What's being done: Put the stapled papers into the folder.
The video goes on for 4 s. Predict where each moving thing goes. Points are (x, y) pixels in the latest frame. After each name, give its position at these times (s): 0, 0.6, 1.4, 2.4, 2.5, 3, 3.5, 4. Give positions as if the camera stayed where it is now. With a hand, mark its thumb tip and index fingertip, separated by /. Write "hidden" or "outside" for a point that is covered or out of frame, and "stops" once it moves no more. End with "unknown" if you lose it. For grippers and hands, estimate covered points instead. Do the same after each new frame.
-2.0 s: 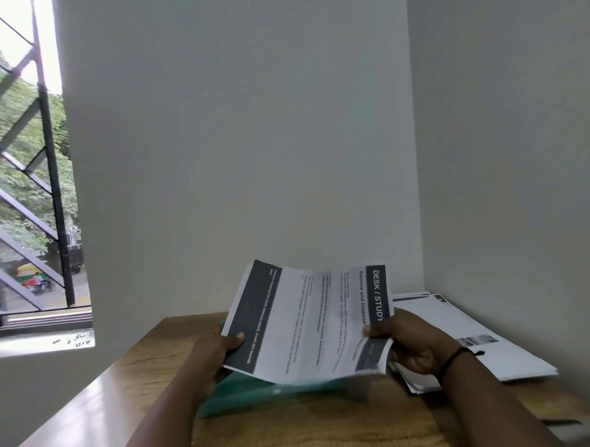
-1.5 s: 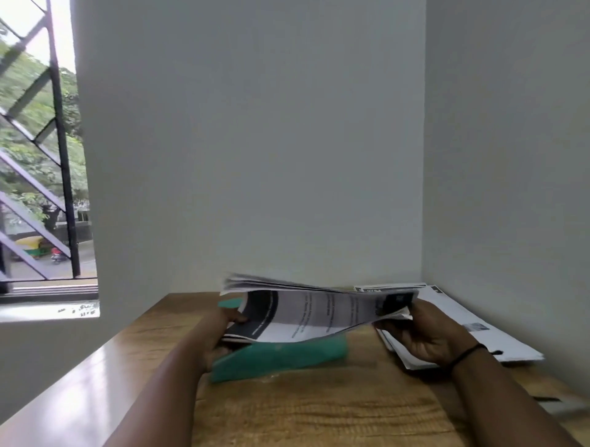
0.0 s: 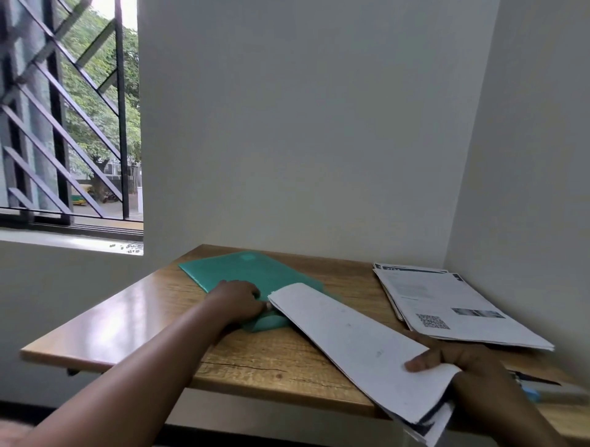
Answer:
green plastic folder: (256, 279) (263, 276) (259, 260) (278, 288) (277, 289) (269, 291) (268, 289) (274, 286)
stapled papers headed Desk / Study: (364, 352) (368, 344) (311, 291) (299, 294) (293, 292) (264, 282) (273, 280) (237, 268)
stapled papers with QR code and photo: (444, 302) (444, 302) (444, 302) (444, 302) (444, 302) (444, 302) (444, 302) (449, 289)
left hand: (273, 303)/(258, 292) (252, 283)/(248, 286) (277, 262)/(270, 262) (301, 336)/(284, 298) (300, 340)/(286, 297) (297, 346)/(284, 301) (307, 298)/(288, 303) (345, 326)/(336, 307)
right hand: (419, 379)/(406, 372) (411, 391)/(409, 378) (352, 291)/(349, 303) (358, 337)/(348, 333) (349, 335)/(341, 334) (316, 318)/(325, 313) (329, 293)/(348, 290) (421, 333)/(420, 313)

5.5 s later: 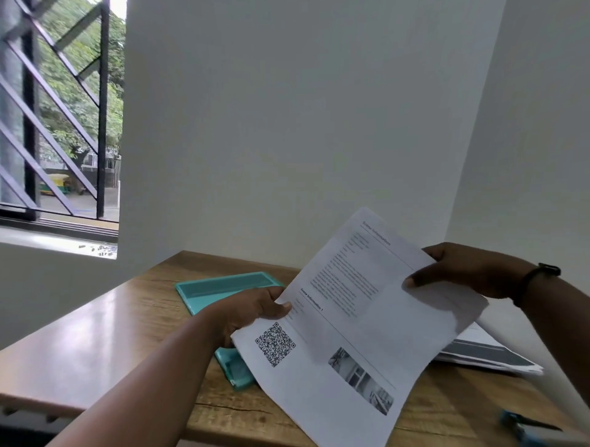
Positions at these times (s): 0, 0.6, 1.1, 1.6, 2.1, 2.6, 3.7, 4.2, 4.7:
green plastic folder: (226, 290) (226, 290) hidden hidden hidden hidden (252, 294) (250, 286) (251, 287)
stapled papers with QR code and photo: (355, 327) hidden hidden hidden hidden hidden (290, 352) (294, 341) (299, 347)

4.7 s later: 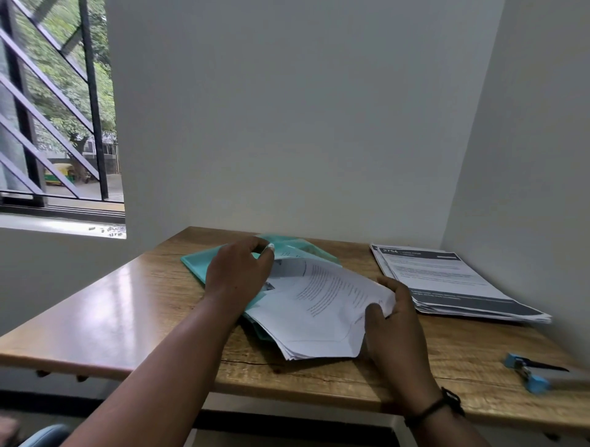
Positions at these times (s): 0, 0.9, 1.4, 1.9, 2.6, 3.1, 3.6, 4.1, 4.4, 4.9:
green plastic folder: (258, 253) (245, 265) (240, 262) (253, 264) (248, 266) (248, 271) (256, 277) (268, 278) (264, 274) (231, 273)
stapled papers with QR code and photo: (309, 306) (315, 315) (310, 320) (292, 307) (283, 303) (267, 298) (249, 268) (231, 270) stops
stapled papers headed 2754 Living Room: (442, 281) (442, 281) (442, 281) (442, 281) (442, 281) (442, 281) (442, 281) (451, 274) (427, 251) (376, 292)
left hand: (268, 242)/(268, 242) (273, 254)/(270, 255) (279, 259)/(275, 253) (297, 270)/(292, 263) (293, 268)/(288, 269) (291, 267)/(286, 267) (312, 303)/(297, 287) (337, 324)/(302, 294) (327, 302)/(312, 284) (305, 284)/(304, 281)
right hand: (373, 302)/(373, 275) (387, 307)/(383, 290) (390, 332)/(375, 308) (356, 295)/(353, 261) (337, 314)/(325, 307) (323, 314)/(324, 301) (338, 287)/(356, 278) (420, 304)/(427, 300) (436, 259)/(430, 254) (298, 338)/(282, 320)

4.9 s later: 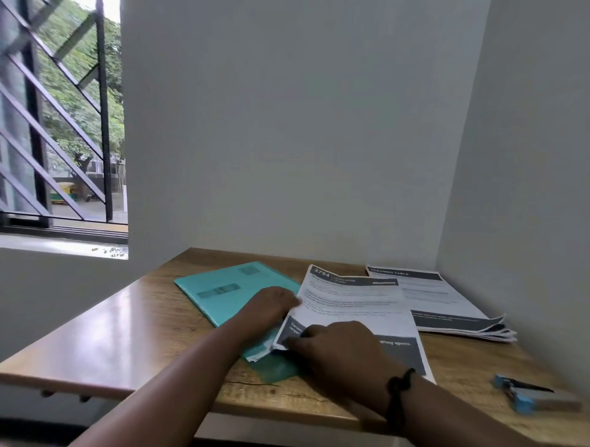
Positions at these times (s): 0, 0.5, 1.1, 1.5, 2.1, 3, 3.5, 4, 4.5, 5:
green plastic folder: (235, 297) (235, 297) (235, 297) (255, 311) (250, 299) (272, 308) (264, 309) (285, 304) (293, 297) (276, 300)
stapled papers headed 2754 Living Room: (360, 313) (349, 314) (388, 327) (368, 250) (378, 304) (396, 394) (414, 412) (386, 394) (324, 338) (328, 346)
left hand: (300, 305)/(299, 302) (294, 312)/(305, 291) (300, 288)/(302, 282) (286, 292)/(282, 284) (298, 325)/(284, 305) (289, 330)/(266, 323) (284, 313)/(267, 322) (272, 280)/(269, 279) (281, 291)/(277, 290) (300, 289)/(291, 296)
right hand: (293, 358)/(278, 341) (363, 269)/(380, 220) (427, 268)/(417, 266) (429, 251)/(420, 256) unknown

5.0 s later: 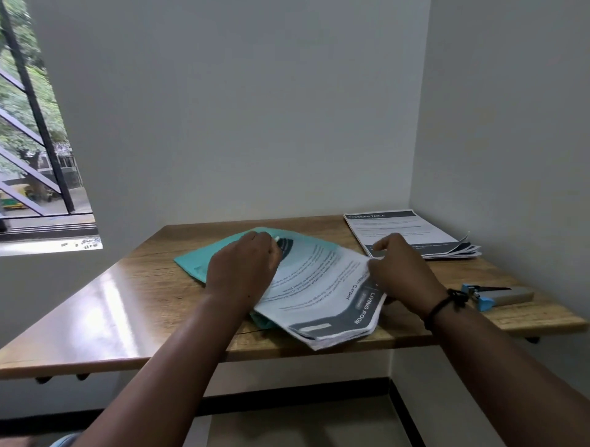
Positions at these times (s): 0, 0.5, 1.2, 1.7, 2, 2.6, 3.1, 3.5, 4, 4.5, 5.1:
green plastic folder: (254, 253) (250, 256) (266, 257) (271, 258) (272, 259) (263, 236) (242, 212) (242, 212) (242, 212) (254, 223) (266, 234)
stapled papers headed 2754 Living Room: (313, 290) (311, 301) (288, 284) (279, 270) (273, 266) (257, 238) stops
stapled papers headed Dressing Table: (403, 230) (403, 230) (403, 230) (403, 230) (403, 230) (405, 231) (375, 231) (308, 211) (314, 276) (302, 237) (328, 192)
left hand: (277, 241)/(270, 249) (282, 261)/(276, 255) (294, 273)/(284, 264) (293, 271)/(284, 273) (300, 280)/(285, 275) (319, 265)/(286, 247) (312, 223)/(309, 237) (281, 229)/(285, 216) (280, 257)/(289, 251) (233, 197)/(240, 207) (288, 268)/(274, 241)
right hand: (372, 263)/(371, 249) (384, 274)/(372, 271) (333, 292)/(335, 248) (335, 284)/(357, 267) (331, 282)/(355, 264) (365, 241)/(373, 239) (328, 225)/(328, 228) (284, 224)/(296, 236) (344, 243)/(342, 232) (351, 227)/(349, 218) (369, 202)/(363, 191)

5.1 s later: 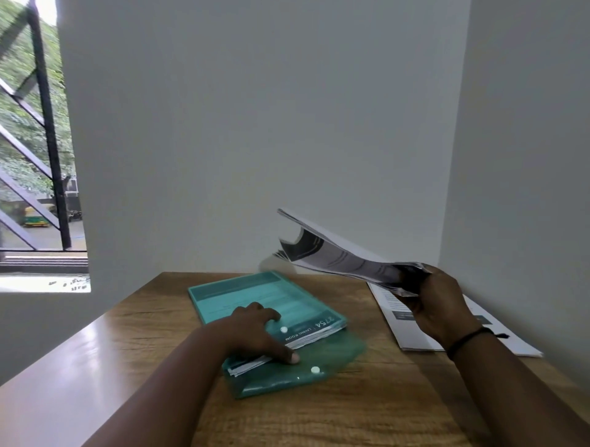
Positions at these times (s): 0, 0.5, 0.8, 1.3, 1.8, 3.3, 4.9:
green plastic folder: (272, 318) (254, 318) (247, 320) (208, 320) (188, 311) (205, 309) (179, 315)
stapled papers headed Dressing Table: (350, 258) (328, 280) (327, 285) (319, 296) (312, 333) (274, 326) hidden
left hand: (296, 356)/(281, 311) (268, 327)/(261, 311) (256, 311)/(249, 296) (202, 285)/(202, 276) (224, 275)/(211, 287) (263, 271)/(252, 271) (295, 285)/(278, 296)
right hand: (401, 276)/(394, 263) (389, 286)/(382, 284) (387, 285)/(386, 286) (383, 299)/(371, 292) (351, 315)/(356, 316) (304, 311)/(293, 293) unknown

